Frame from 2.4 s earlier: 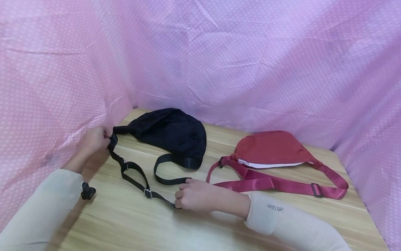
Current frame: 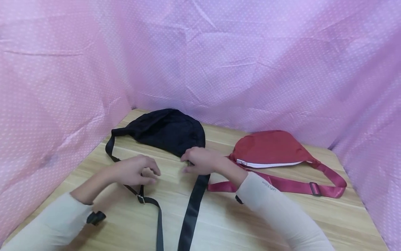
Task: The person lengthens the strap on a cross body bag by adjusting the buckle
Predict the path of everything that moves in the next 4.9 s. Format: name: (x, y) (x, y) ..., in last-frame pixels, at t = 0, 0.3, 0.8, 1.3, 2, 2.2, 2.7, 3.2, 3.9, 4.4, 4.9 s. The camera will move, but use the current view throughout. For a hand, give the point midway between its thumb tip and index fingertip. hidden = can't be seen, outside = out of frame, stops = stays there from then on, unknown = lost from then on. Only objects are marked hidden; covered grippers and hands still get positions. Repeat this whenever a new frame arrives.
left hand: (155, 181) (137, 189) (126, 185) (111, 172) (90, 155) (94, 156) (94, 157) (97, 157) (131, 141) (176, 135) (215, 139)
right hand: (179, 169) (160, 196) (158, 203) (152, 209) (149, 241) (159, 234) (154, 191) (155, 189) (189, 167) (225, 154) (267, 154)

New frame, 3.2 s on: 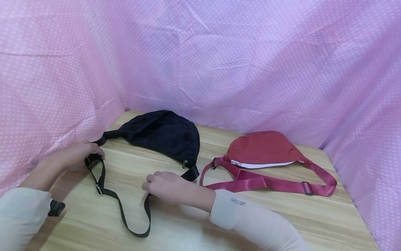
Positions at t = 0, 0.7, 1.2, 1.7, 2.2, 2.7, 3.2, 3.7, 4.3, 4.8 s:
red crossbody bag: (265, 154) (265, 154) (265, 154) (265, 154) (265, 154) (265, 154) (262, 153) (263, 149) (250, 148) (273, 149)
left hand: (89, 160) (125, 143) (170, 137) (209, 140) (249, 154) (276, 175) (279, 189) (283, 179) (293, 156) (286, 150)
right hand: (149, 192) (183, 169) (219, 154) (260, 154) (295, 168) (310, 185) (308, 191) (307, 178) (295, 158) (290, 150)

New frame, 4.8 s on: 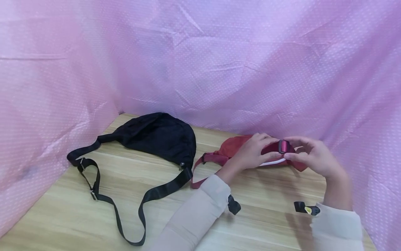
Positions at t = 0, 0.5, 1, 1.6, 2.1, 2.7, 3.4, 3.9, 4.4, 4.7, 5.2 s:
red crossbody bag: (267, 150) (270, 150) (271, 158) (274, 158) (272, 149) (278, 158) (281, 155) stops
right hand: (285, 150) (284, 152) (283, 150) (284, 150) (286, 150) (293, 146) (294, 140) (296, 138) (296, 139) (300, 141) (296, 144)

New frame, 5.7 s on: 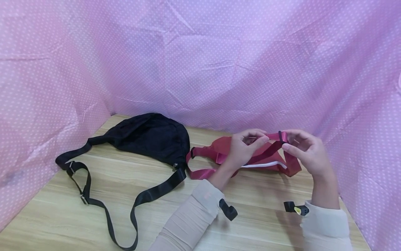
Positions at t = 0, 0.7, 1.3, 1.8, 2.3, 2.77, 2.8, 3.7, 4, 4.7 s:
left hand: (268, 139) (273, 145) (271, 147) (271, 146) (273, 147) (272, 144) (272, 144) (275, 146) (272, 148) (271, 146)
right hand: (285, 141) (285, 138) (282, 138) (279, 139) (285, 136) (282, 136) (282, 136) (286, 133) (290, 133) (295, 131)

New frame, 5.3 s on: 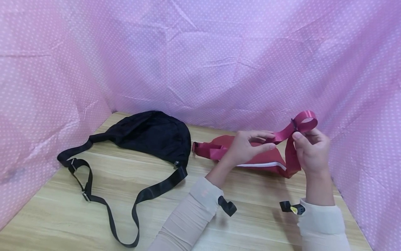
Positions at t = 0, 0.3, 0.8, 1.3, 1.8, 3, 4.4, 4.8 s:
right hand: (296, 130) (293, 132) (291, 132) (286, 134) (287, 132) (293, 130) (283, 132) (287, 131)

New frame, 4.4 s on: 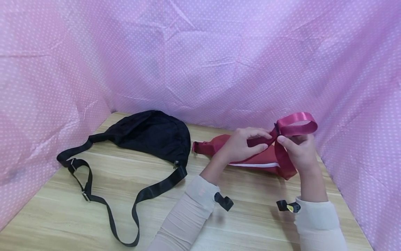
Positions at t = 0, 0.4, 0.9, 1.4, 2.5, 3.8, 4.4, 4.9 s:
red crossbody bag: (258, 158) (258, 158) (257, 157) (257, 157) (258, 158) (251, 156) stops
left hand: (269, 143) (272, 144) (270, 138) (268, 138) (269, 137) (260, 131) stops
right hand: (281, 132) (285, 131) (284, 132) (278, 133) (274, 137) (263, 153) (261, 150) (257, 165)

